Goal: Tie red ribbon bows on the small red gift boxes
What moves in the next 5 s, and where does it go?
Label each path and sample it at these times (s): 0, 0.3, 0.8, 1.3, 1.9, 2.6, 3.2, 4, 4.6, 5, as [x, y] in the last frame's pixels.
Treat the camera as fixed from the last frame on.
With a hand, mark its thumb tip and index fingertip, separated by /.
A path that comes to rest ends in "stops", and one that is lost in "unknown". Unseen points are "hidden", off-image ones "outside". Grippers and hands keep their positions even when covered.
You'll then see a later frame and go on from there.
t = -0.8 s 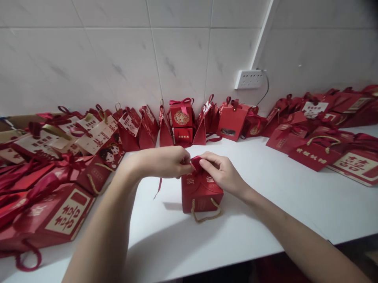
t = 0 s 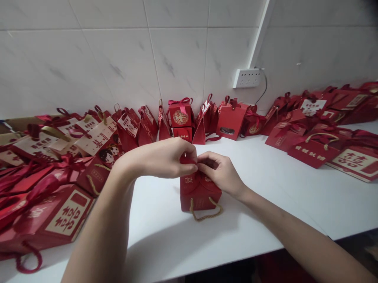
left hand: [193, 168]/[189, 172] [194, 158]/[198, 163] [195, 151]/[195, 151] [191, 162]/[192, 162] [195, 173]/[194, 176] [195, 167]/[194, 180] [194, 167]/[192, 180] [193, 168]/[190, 174] [192, 170]/[187, 175] [192, 180]/[189, 184]
right hand: [196, 165]/[193, 163] [198, 166]/[193, 164] [198, 166]/[196, 168] [196, 165]/[193, 166] [197, 165]/[200, 160] [202, 168]/[201, 169] [199, 169]/[201, 175] [206, 170]/[208, 174] [208, 173]/[210, 177] [211, 175]/[213, 181]

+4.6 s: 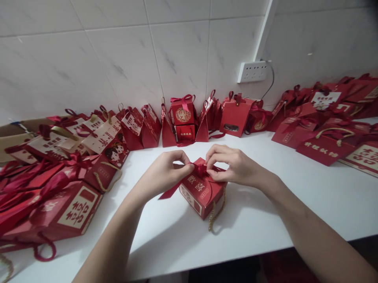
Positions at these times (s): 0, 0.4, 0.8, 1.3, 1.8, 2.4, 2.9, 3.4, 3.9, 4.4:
red gift box with ribbon, rope handles and double-happiness panel: [202, 189] [203, 190] [203, 189] [208, 182] [207, 175] [207, 179] stops
left hand: [194, 167]/[189, 172] [194, 178]/[190, 181] [190, 183]/[184, 188] [193, 175]/[192, 179] [194, 165]/[191, 170] [197, 168]/[196, 171] [197, 168]/[198, 170] [199, 169]/[193, 172] [200, 169]/[198, 171] [198, 170]/[191, 172]
right hand: [210, 170]/[212, 174] [214, 172]/[216, 178] [218, 172]/[220, 176] [212, 165]/[224, 174] [211, 155]/[205, 151] [218, 140]/[221, 150] [212, 172]/[216, 173] [218, 168]/[221, 168] [210, 168]/[225, 174] [217, 166]/[229, 170]

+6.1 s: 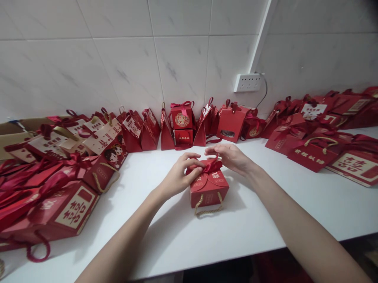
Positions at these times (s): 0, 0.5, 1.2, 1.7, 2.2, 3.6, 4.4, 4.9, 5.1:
red gift box with ribbon, rope handles and double-happiness panel: [209, 184] [208, 185] [208, 185] [209, 192] [209, 192] [209, 192] [212, 193] [211, 194] [209, 192]
left hand: [201, 168]/[205, 169] [200, 169]/[205, 171] [201, 169]/[204, 173] [203, 173]/[212, 172] [204, 175]/[211, 167] [188, 160]/[180, 174] [197, 180]/[184, 187] [196, 179]/[182, 183] [197, 180]/[188, 173]
right hand: [212, 149]/[210, 152] [219, 163]/[210, 152] [212, 148]/[211, 141] [207, 154]/[207, 148] [206, 163]/[205, 157] [216, 148]/[226, 158] [225, 182]/[235, 182] [228, 182]/[236, 181] [223, 159]/[231, 173]

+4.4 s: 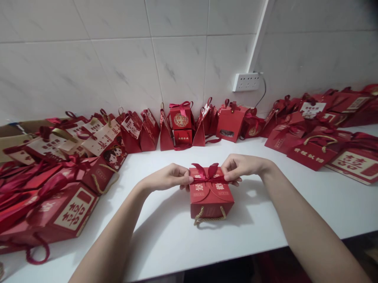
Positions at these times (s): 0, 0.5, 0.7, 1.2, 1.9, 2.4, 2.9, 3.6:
red gift box with ribbon, rope handles and double-happiness panel: [211, 193] [211, 194] [208, 192] [201, 173] [202, 169] [202, 169] [200, 150] [195, 155]
left hand: [196, 180]/[183, 187] [195, 179]/[181, 183] [196, 181]/[187, 173] [174, 152]/[165, 139] [186, 156]/[184, 154] [192, 162]/[184, 170] [192, 183]/[189, 191] [187, 158]/[186, 160]
right hand: [224, 182]/[234, 182] [227, 182]/[235, 181] [222, 159]/[230, 173] [213, 144]/[217, 151] [212, 144]/[219, 156] [212, 179]/[203, 144] [206, 166]/[208, 131] [202, 169]/[201, 139]

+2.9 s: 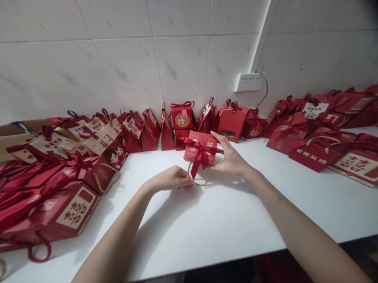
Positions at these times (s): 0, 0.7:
left hand: [193, 183]/[190, 191] [188, 158]/[187, 160]
right hand: [207, 166]/[209, 131] [203, 169]/[202, 139]

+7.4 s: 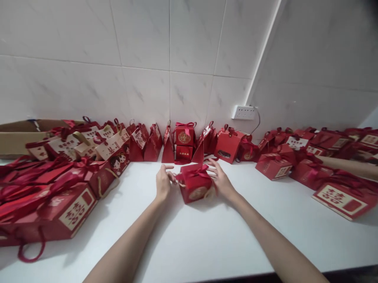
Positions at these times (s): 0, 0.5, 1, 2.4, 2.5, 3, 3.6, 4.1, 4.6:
red gift box with ribbon, rope handles and round gold emblem: [194, 183] [195, 196] [197, 196] [194, 185] [194, 186] [194, 185] [193, 186] [197, 183] [201, 179]
left hand: [165, 164]/[173, 168] [187, 167]/[186, 168] [191, 184]/[180, 195] [189, 201]/[181, 212] [189, 203]/[185, 213] [185, 206]/[182, 215] [176, 171]/[172, 182] [188, 168]/[182, 179] [204, 194]/[211, 191]
right hand: [206, 176]/[208, 159] [215, 168]/[209, 181] [211, 171]/[213, 189] [209, 175]/[212, 184] [210, 175]/[211, 184] [209, 175]/[212, 185] [197, 198]/[208, 164] [200, 199]/[209, 164] [201, 195]/[219, 164]

